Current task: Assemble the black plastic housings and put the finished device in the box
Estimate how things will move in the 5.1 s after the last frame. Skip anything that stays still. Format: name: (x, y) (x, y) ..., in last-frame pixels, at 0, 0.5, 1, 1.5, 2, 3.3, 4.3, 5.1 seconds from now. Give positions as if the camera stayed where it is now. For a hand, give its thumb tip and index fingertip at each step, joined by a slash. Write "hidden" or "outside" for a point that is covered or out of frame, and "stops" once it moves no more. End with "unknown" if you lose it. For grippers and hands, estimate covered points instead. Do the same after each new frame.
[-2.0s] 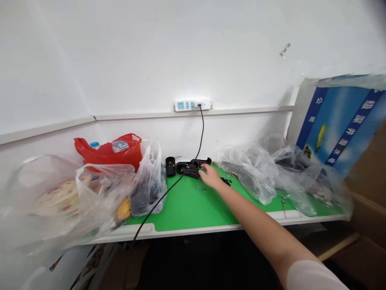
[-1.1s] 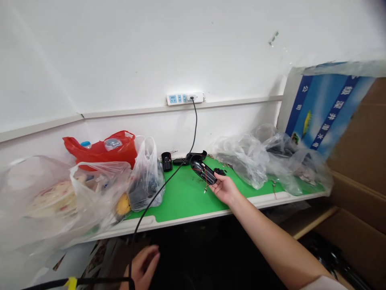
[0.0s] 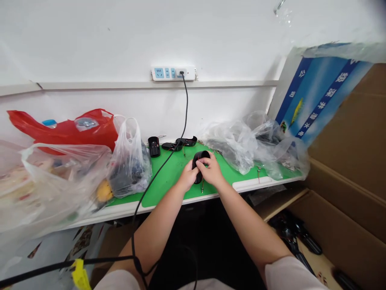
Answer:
black plastic housing with wires: (200, 165) (197, 167) (188, 160) (189, 160) (189, 160) (191, 165) (192, 169) (196, 161)
left hand: (202, 165)/(202, 160) (199, 165)/(200, 163) (189, 159)/(191, 155) (190, 159)/(194, 155) (189, 158)/(193, 155) (195, 163)/(195, 161) (197, 164)/(197, 165) (203, 156)/(199, 155)
right hand: (198, 162)/(197, 163) (207, 161)/(206, 163) (197, 181)/(197, 188) (195, 181)/(194, 185) (194, 180)/(196, 183) (210, 167)/(209, 168) (206, 166)/(206, 165) (209, 160)/(207, 159)

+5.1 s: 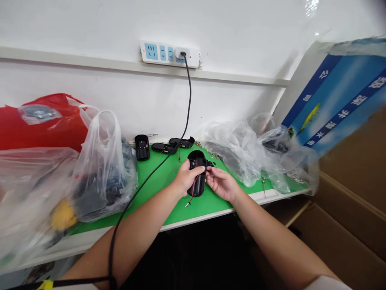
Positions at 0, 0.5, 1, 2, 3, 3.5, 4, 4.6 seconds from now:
black plastic housing with wires: (197, 172) (196, 172) (195, 173) (197, 174) (196, 174) (197, 175) (196, 174) (205, 187)
left hand: (205, 167)/(200, 164) (204, 167)/(199, 163) (204, 168)/(199, 163) (204, 172)/(201, 161) (202, 172)/(198, 158) (204, 174)/(200, 160) (205, 174)/(201, 165) (214, 190)/(213, 182)
right hand: (211, 171)/(208, 168) (211, 170)/(209, 167) (210, 172)/(209, 168) (209, 174)/(209, 171) (201, 176)/(204, 186) (203, 178)/(203, 186) unknown

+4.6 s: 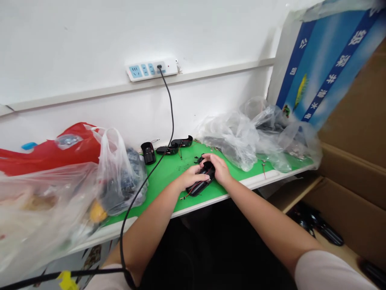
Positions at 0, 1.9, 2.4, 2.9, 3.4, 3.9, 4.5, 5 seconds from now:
black plastic housing with wires: (148, 153) (148, 153) (150, 155) (168, 144) (184, 161) (179, 162) (189, 170) (186, 167)
right hand: (211, 156)/(203, 157) (158, 166)/(156, 162) (145, 166)/(150, 159) (168, 148)/(170, 148) (189, 173)/(192, 168) (192, 170)/(191, 171) (207, 159)/(203, 161) (201, 162)/(200, 162)

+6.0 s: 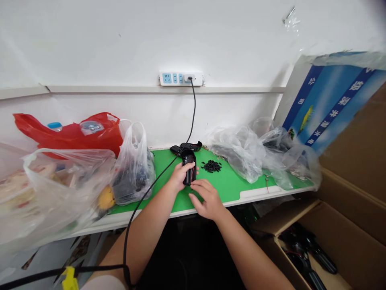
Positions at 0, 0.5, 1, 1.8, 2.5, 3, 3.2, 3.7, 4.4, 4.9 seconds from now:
black plastic housing with wires: (189, 167) (190, 172) (191, 173) (197, 175) (198, 176) stops
left hand: (195, 164)/(194, 164) (195, 166)/(194, 165) (197, 168)/(196, 168) (204, 172)/(201, 169) (205, 173)/(201, 168) (206, 173)/(202, 166) (206, 173)/(203, 166) (205, 172)/(200, 163) stops
right hand: (194, 196)/(189, 188) (213, 173)/(211, 171) (211, 172)/(209, 173) (210, 174)/(206, 170) (208, 173)/(208, 174) stops

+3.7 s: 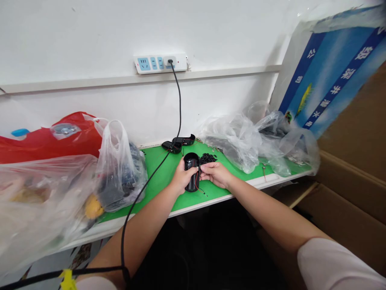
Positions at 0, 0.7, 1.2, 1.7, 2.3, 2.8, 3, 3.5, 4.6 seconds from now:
black plastic housing with wires: (192, 172) (192, 172) (193, 172) (193, 172) (191, 172) (194, 172) (194, 172) (192, 178) (176, 241)
left hand: (198, 168)/(193, 159) (199, 168)/(193, 158) (199, 168)/(194, 159) (199, 169)/(194, 158) (197, 168)/(191, 158) (198, 170)/(192, 157) (198, 170)/(192, 157) (201, 176)/(198, 167) (190, 239)/(186, 214)
right hand: (201, 168)/(201, 170) (201, 168)/(203, 169) (202, 168)/(203, 169) (201, 168)/(203, 169) (198, 172)/(199, 180) (199, 174)/(200, 180) (199, 174)/(199, 180) (208, 160)/(202, 158) (170, 221)/(158, 216)

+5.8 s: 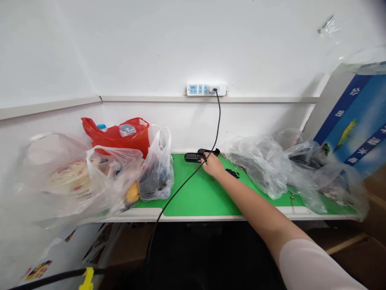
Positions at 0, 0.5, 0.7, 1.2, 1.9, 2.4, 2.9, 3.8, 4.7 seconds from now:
black plastic housing with wires: (195, 157) (216, 174) (215, 184) (221, 174) (217, 174) (215, 173) (215, 173) (217, 176) (219, 176)
right hand: (203, 160)/(203, 156) (228, 169)/(221, 165) (229, 178)/(221, 174) (246, 166)/(239, 163) (237, 180)/(235, 184) (235, 188)/(235, 191) (234, 190)/(234, 192) (237, 190)/(232, 187) (237, 192)/(231, 187)

